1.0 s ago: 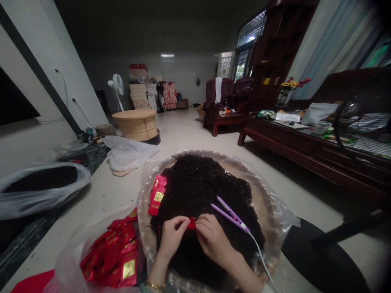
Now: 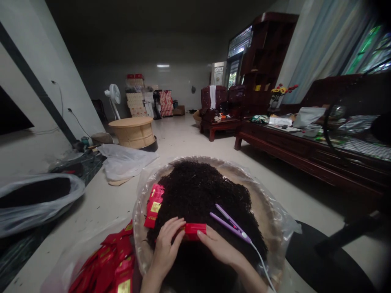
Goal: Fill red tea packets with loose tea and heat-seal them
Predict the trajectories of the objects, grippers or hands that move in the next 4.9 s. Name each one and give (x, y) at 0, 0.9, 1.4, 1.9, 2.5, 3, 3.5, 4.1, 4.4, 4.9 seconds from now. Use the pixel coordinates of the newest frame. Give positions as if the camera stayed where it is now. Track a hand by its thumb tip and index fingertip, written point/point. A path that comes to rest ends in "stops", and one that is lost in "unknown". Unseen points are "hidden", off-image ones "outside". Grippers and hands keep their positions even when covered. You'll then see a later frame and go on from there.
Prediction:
red tea packet with gold label: (194, 232) (177, 248) (162, 236) (164, 237) (175, 252) (175, 256) (184, 219) (191, 219) stops
handful of loose dark tea: hidden hidden hidden hidden (206, 213) (207, 213) (208, 208) (205, 195) (196, 197) hidden
left hand: (182, 230)/(186, 222) (176, 226)/(184, 222) (153, 220)/(158, 213) (155, 222)/(155, 213) (177, 234)/(180, 225) (180, 240)/(181, 234) (177, 214)/(179, 216) (189, 214)/(196, 215) (189, 215)/(196, 217) (187, 216)/(192, 217)
right hand: (195, 231)/(186, 234) (181, 227)/(184, 228) (175, 239)/(176, 214) (177, 256)/(176, 241) (203, 197)/(200, 197) (213, 200)/(205, 198) (212, 196)/(205, 193) (209, 181)/(204, 180) (203, 180)/(194, 181) (193, 201)/(185, 195)

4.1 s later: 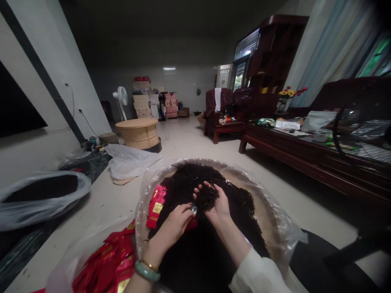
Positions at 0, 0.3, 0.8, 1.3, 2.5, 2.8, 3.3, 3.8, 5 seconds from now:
red tea packet with gold label: (192, 221) (193, 223) (192, 224) (190, 223) (191, 222) (192, 223) (192, 224) (194, 224) (193, 229)
handful of loose dark tea: (206, 198) (198, 199) hidden hidden hidden hidden hidden hidden hidden
left hand: (191, 216)/(198, 217) (191, 218)/(197, 219) (188, 218)/(193, 219) (184, 222)/(190, 223) (185, 220)/(186, 219) (187, 220)/(190, 220) (188, 222)/(193, 220) (187, 223)/(190, 223) (185, 216)/(202, 229)
right hand: (211, 184)/(206, 183) (205, 182)/(196, 183) (194, 203)/(187, 196) (194, 214)/(190, 217) (195, 220)/(198, 218) (195, 219)/(195, 220) (197, 220)/(195, 218) (199, 223)/(200, 221) (202, 201)/(200, 206)

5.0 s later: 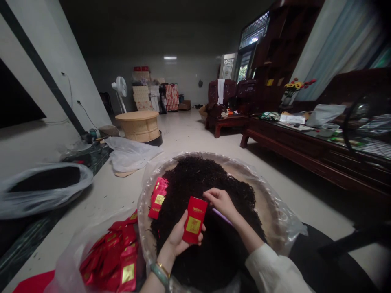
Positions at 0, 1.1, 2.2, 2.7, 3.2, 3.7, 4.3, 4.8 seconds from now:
red tea packet with gold label: (195, 221) (199, 241) (193, 235) (195, 242) (196, 241) (195, 242) (198, 245) (198, 244)
purple heat sealer: (222, 216) (222, 216) (221, 206) (193, 217) (196, 214) (199, 214) (199, 216) (203, 217)
left hand: (187, 208)/(203, 221) (208, 235)/(208, 230) (202, 226)/(201, 220) (207, 231)/(203, 227) (187, 213)/(204, 226) (189, 214)/(206, 229) (196, 212)/(198, 213) (201, 220)/(203, 219)
right hand: (204, 194)/(202, 198) (188, 213)/(202, 218) (222, 211)/(218, 199) (199, 222)/(194, 219) (201, 217)/(196, 217) (203, 217)/(197, 212) (200, 218)/(199, 222) (203, 219)/(199, 219)

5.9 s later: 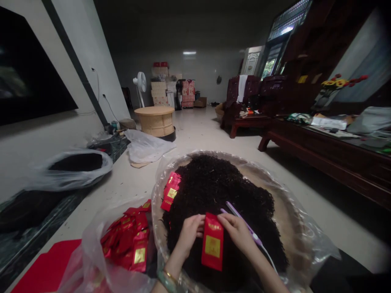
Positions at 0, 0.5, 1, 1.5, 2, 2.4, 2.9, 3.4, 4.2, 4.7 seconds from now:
red tea packet with gold label: (170, 194) (170, 194) (170, 192) (205, 218) (211, 228) (206, 226) (205, 222) (206, 229) (210, 226) (205, 224)
right hand: (218, 215)/(218, 224) (211, 206)/(205, 204) (216, 218)/(213, 214) (215, 213)/(212, 216) (216, 215)/(209, 204) (215, 218)/(208, 220) (213, 227)/(209, 233) (206, 228)/(207, 239) (217, 215)/(207, 222) (205, 214)/(217, 230)

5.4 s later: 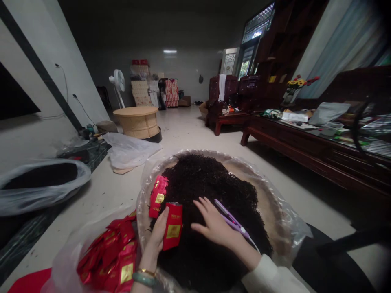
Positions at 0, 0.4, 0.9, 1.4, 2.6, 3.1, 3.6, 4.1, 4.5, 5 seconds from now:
red tea packet with gold label: (173, 227) (165, 227) (165, 227) (178, 224) (191, 219) (188, 219) (190, 217) (193, 225) (192, 225) (191, 238)
handful of loose dark tea: hidden hidden hidden (209, 214) (197, 205) hidden hidden hidden hidden hidden
left hand: (171, 207)/(178, 206) (160, 205)/(158, 197) (162, 207)/(162, 201) (172, 208)/(175, 200) (195, 219)/(192, 213) (193, 219)/(186, 210) (193, 224)/(193, 210) (187, 214)/(198, 222) (184, 213)/(186, 200) (183, 227)/(187, 225)
right hand: (191, 225)/(191, 203) (177, 272)/(170, 238) (190, 241)/(188, 237) (211, 199)/(202, 200) (208, 186)/(196, 190) (198, 203)/(187, 198) (189, 205)/(190, 210) (191, 205)/(198, 218) (185, 215)/(194, 221) (204, 247)/(194, 219)

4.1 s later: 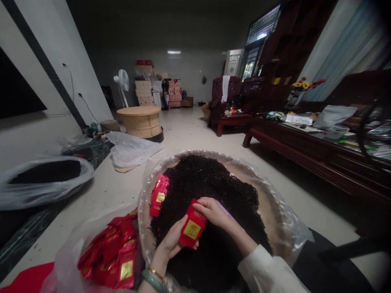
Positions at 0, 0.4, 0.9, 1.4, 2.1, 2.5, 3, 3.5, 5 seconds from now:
red tea packet with gold label: (193, 225) (192, 224) (191, 237) (178, 229) (181, 235) (180, 236) (181, 234) (188, 232) (195, 225)
left hand: (188, 213)/(198, 222) (185, 212)/(187, 199) (184, 226)/(187, 224) (170, 228)/(178, 231) (176, 232)/(186, 237) (175, 231)/(185, 237) (176, 230)/(185, 238) (185, 244)/(184, 210) (206, 248)/(200, 237)
right hand: (191, 204)/(199, 218) (185, 214)/(194, 221) (204, 247)/(194, 218) (199, 248)/(200, 252) (186, 224)/(174, 219) (183, 220)/(175, 216) (191, 235)/(185, 224) (193, 232)/(193, 235) (193, 226)/(192, 222)

